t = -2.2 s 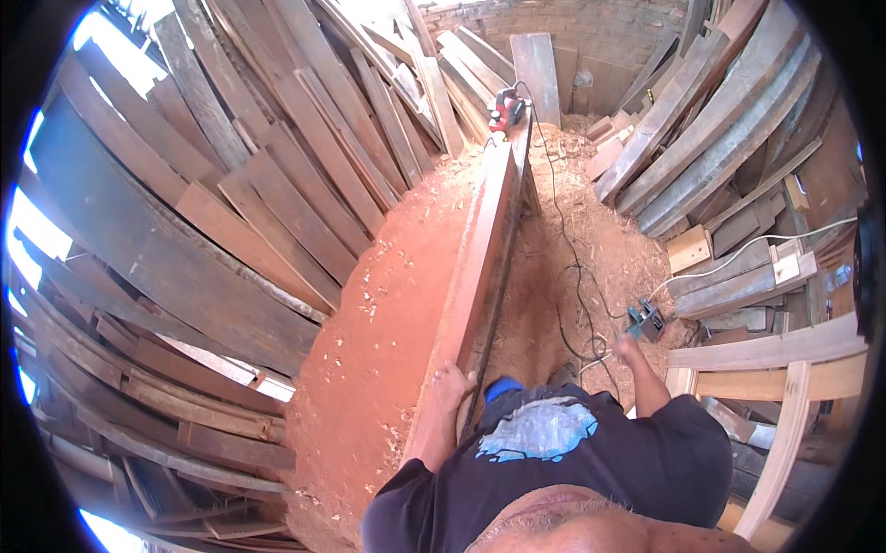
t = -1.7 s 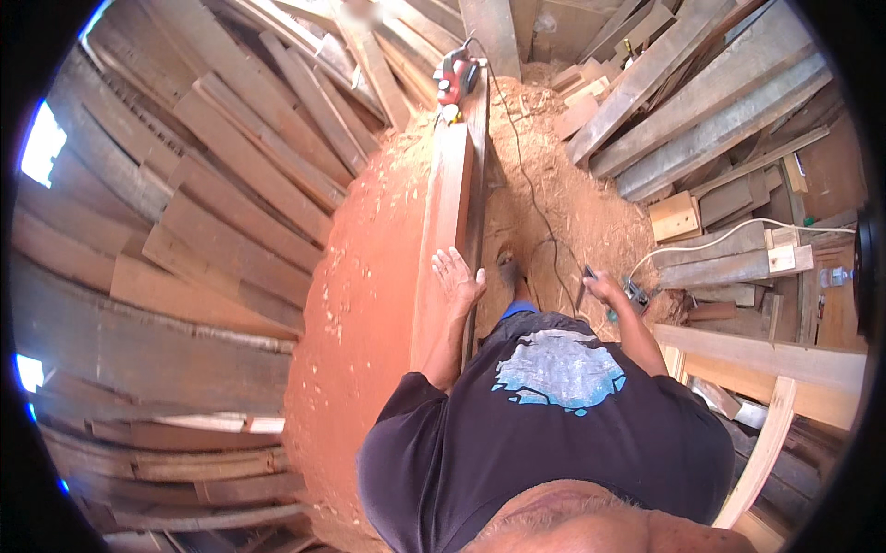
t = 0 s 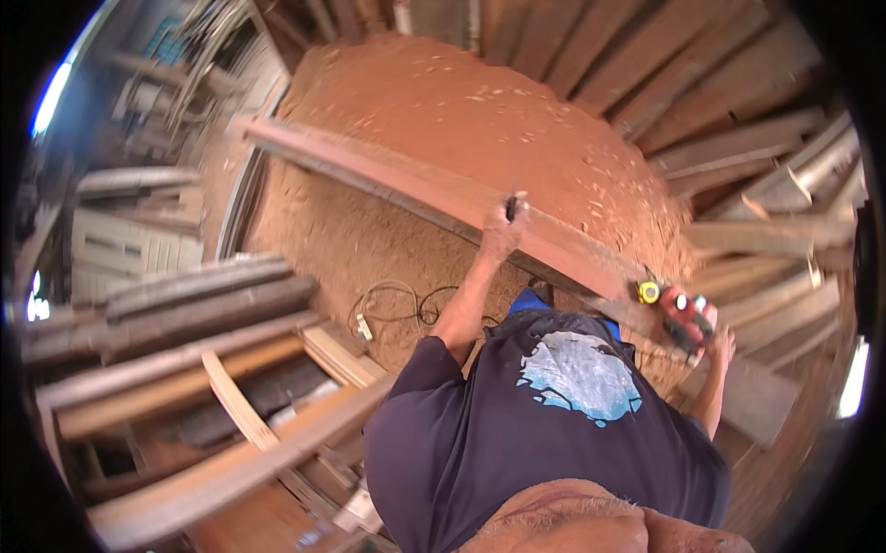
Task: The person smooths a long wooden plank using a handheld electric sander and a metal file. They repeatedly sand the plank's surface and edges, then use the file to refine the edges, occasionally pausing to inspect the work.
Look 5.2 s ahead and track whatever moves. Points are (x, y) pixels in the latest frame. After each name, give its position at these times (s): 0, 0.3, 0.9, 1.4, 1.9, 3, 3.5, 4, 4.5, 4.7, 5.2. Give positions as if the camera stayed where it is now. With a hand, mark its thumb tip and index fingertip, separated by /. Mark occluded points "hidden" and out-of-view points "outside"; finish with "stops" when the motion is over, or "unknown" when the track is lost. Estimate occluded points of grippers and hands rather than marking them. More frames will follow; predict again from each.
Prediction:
red electric planer: (687, 319) (685, 306) (677, 341) (587, 340) (370, 249) (293, 158) (252, 144) (238, 133) stops
metal try square: (512, 207) (439, 290) (527, 338) (508, 348) (396, 326) (338, 283) (316, 270) (297, 246) (315, 250) (307, 239) (301, 252)
black power cord: (440, 297) (440, 297) (440, 297) (440, 297) (459, 298) (348, 180) (290, 166) (269, 153) (273, 157) (272, 158) (265, 164)
left hand: (521, 207)/(521, 200) (449, 279)/(450, 279) (537, 344)/(523, 341) (517, 354)/(498, 348) (403, 329)/(389, 322) (342, 279)/(339, 289) (320, 264)/(319, 272) (299, 240)/(300, 247) (316, 244)/(317, 254) (309, 234)/(310, 241) (303, 247)/(304, 257)
right hand: (703, 321)/(719, 314) (693, 317)/(703, 310) (671, 327)/(672, 324) (601, 330)/(599, 313) (386, 226)/(395, 230) (289, 155)/(302, 158) (248, 142)/(259, 145) (227, 125)/(234, 131) (258, 142)/(270, 138) (247, 138)/(255, 140) (234, 134)/(241, 138)

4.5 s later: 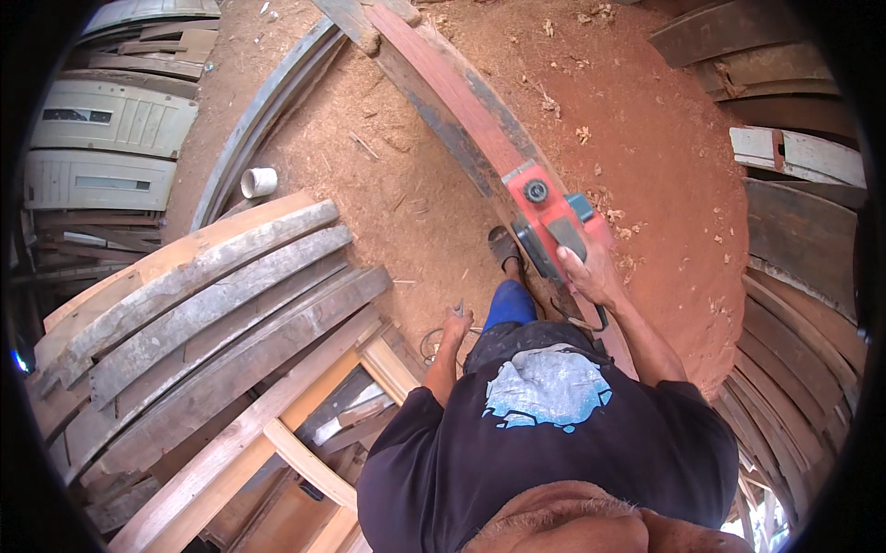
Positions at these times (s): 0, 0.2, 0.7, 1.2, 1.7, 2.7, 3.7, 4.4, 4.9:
red electric planer: (552, 225) (503, 154) (447, 88) (477, 130) (432, 59) (620, 247) hidden hidden hidden
metal try square: (460, 310) (458, 296) (439, 304) (453, 289) (374, 229) (487, 74) outside outside outside
black power cord: (574, 321) (556, 287) (503, 222) (555, 270) (497, 192) (572, 327) hidden hidden hidden
left hand: (470, 311)/(457, 310) (468, 297)/(458, 294) (451, 308)/(439, 308) (463, 291)/(453, 290) (373, 264)/(372, 264) (442, 113)/(443, 110) unknown
right hand: (562, 252)/(566, 221) (506, 159)/(508, 157) (444, 75)/(450, 89) (490, 147)/(495, 145) (464, 34)/(456, 52) (643, 243)/(628, 246) (670, 391)/(659, 391) (566, 466)/(558, 462) (522, 447)/(514, 446)

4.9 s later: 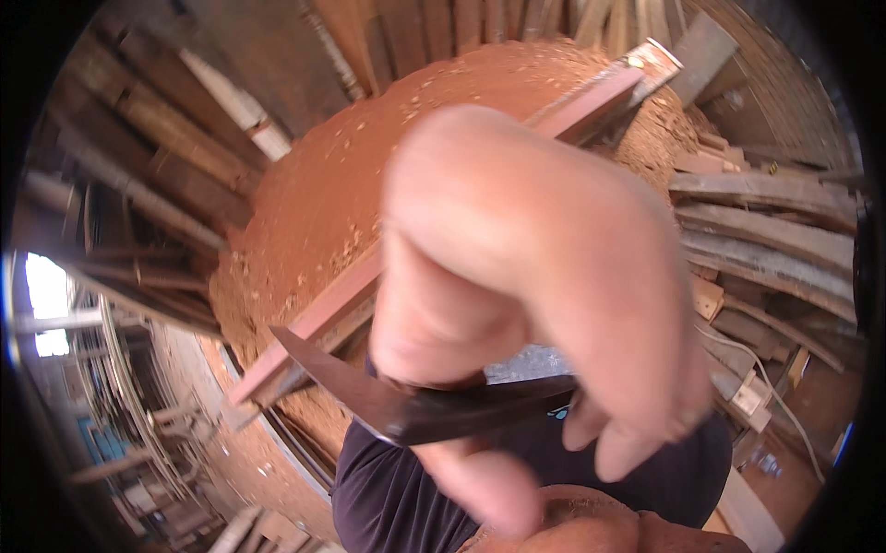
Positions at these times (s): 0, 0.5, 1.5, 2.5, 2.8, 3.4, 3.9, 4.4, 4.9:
red electric planer: hidden (654, 295) (695, 124) (650, 51) (647, 53) stops
metal try square: (388, 408) (621, 70) (578, 99) (608, 126) (611, 123) (512, 141) (510, 131) (528, 127) (601, 162)
black power cord: hidden (589, 232) hidden (629, 144) (610, 174) (596, 207) stops
left hand: outside/(789, 461) (706, 74)/(689, 54) (618, 98)/(610, 94) (641, 124)/(643, 131) (625, 136)/(626, 139) (550, 161)/(551, 166) (546, 162)/(542, 161) (567, 152)/(567, 156) (640, 164)/(639, 169)
right hand: (543, 311)/(550, 318) (648, 283)/(648, 292) (694, 119)/(694, 129) (656, 60)/(652, 59) (647, 54)/(642, 51) (601, 95)/(589, 90) (599, 95)/(590, 90) (597, 91)/(591, 91) (638, 40)/(631, 37)

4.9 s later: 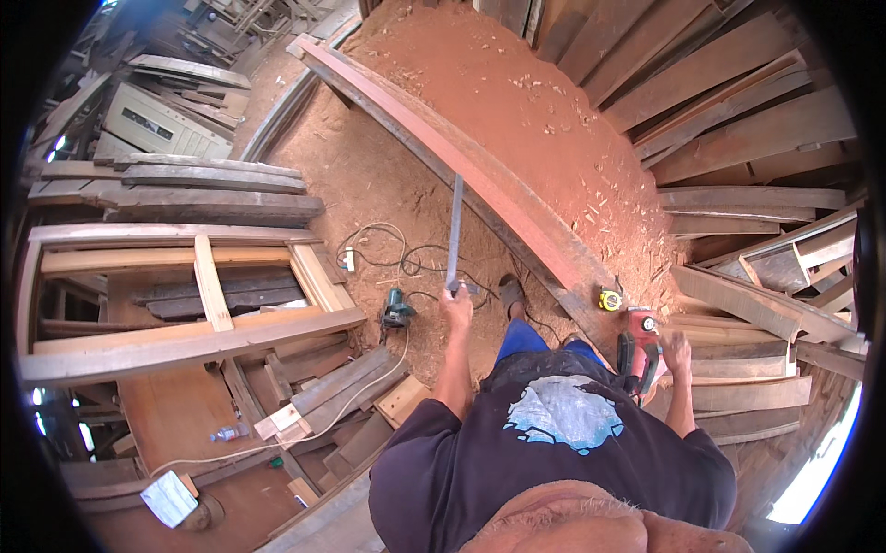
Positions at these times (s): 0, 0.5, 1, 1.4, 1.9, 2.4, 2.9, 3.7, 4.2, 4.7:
red electric planer: (641, 350) (645, 352) (625, 318) (591, 299) (541, 244) (509, 212) (475, 179) (424, 137) (412, 126) (396, 109)
metal try square: (455, 235) (475, 255) (512, 337) (547, 341) (562, 335) (470, 343) (467, 328) (438, 302) (418, 294) (386, 266)
black power cord: (485, 290) (528, 316) (562, 346) (588, 355) (592, 361) (550, 343) (540, 329) (524, 295) (510, 277) (486, 268)
left hand: (462, 285)/(460, 285) (463, 294)/(463, 296) (540, 358)/(531, 329) (586, 381)/(582, 350) (594, 366)/(586, 343) (511, 352)/(505, 350) (496, 331)/(493, 331) (463, 305)/(458, 307) (442, 294)/(437, 296) (406, 262)/(402, 270)
right hand: (658, 336)/(669, 334) (644, 357)/(647, 360) (637, 314)/(635, 326) (596, 305)/(599, 311) (542, 248)/(552, 255) (503, 207)/(513, 210) (467, 173)/(481, 177) (422, 127)/(443, 144) (408, 115)/(423, 127) (388, 101)/(403, 111)

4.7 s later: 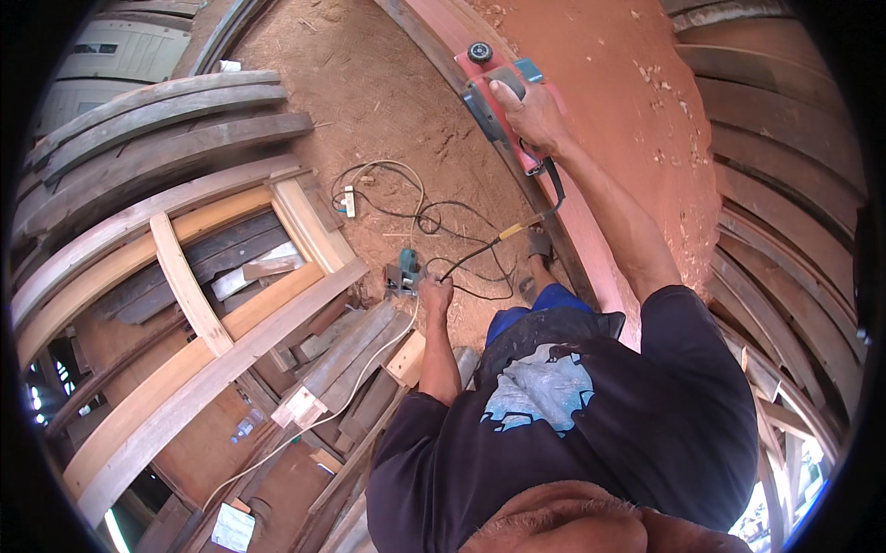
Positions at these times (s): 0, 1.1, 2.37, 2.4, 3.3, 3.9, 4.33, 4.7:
red electric planer: (507, 104) (429, 13) outside outside outside outside outside outside
metal try square: (422, 275) (388, 203) (358, 161) (357, 161) (310, 110) (309, 76) (300, 55) (299, 49)
black power cord: (509, 231) (470, 162) (431, 102) (430, 102) (392, 59) (379, 35) (362, 16) (356, 6)
left hand: (449, 275)/(443, 281) (409, 203)/(406, 208) (380, 162)/(375, 169) (379, 160)/(374, 167) (331, 106)/(327, 113) (327, 71)/(324, 77) (315, 51)/(312, 58) (316, 44)/(312, 51)
right hand: (494, 83)/(504, 92) outside/(428, 9) outside outside outside outside outside outside

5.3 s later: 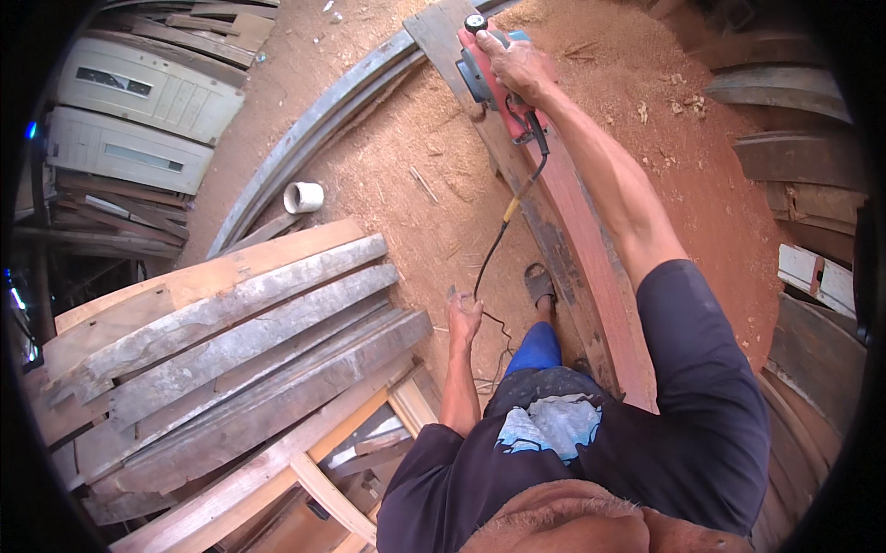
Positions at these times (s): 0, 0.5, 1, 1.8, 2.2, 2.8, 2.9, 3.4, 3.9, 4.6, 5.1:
red electric planer: (497, 73) (622, 201) (671, 269) (665, 292) (684, 356) (678, 398) (681, 405) (676, 452) (661, 461) (661, 484) (665, 500)
metal try square: (453, 293) (404, 127) (541, 83) (526, 93) (600, 189) (587, 191) (605, 217) (628, 269) (640, 310) (646, 336) (651, 383)
black power cord: (511, 210) (589, 312) (610, 353) (616, 374) (636, 426) (637, 459) (638, 462) (633, 501) (619, 504) (626, 523) (630, 532)
left hand: (477, 303)/(465, 294) (397, 194)/(390, 190) (493, 110)/(494, 105) (500, 126)/(497, 120) (547, 221)/(548, 214) (550, 228)/(547, 225) (560, 255)/(559, 251) (580, 305)/(581, 299) (592, 340)/(591, 338) (600, 364)/(602, 362) (611, 407)/(613, 401)
right hand: (478, 36)/(498, 68) (657, 194)/(636, 205) (703, 282)/(681, 280) (696, 303)/(673, 298) (703, 374)/(683, 359) (693, 414)/(678, 401) (694, 421)/(678, 409) (683, 465)/(672, 452) (673, 467)/(663, 459) (667, 494)/(658, 484) (669, 504)/(659, 506)

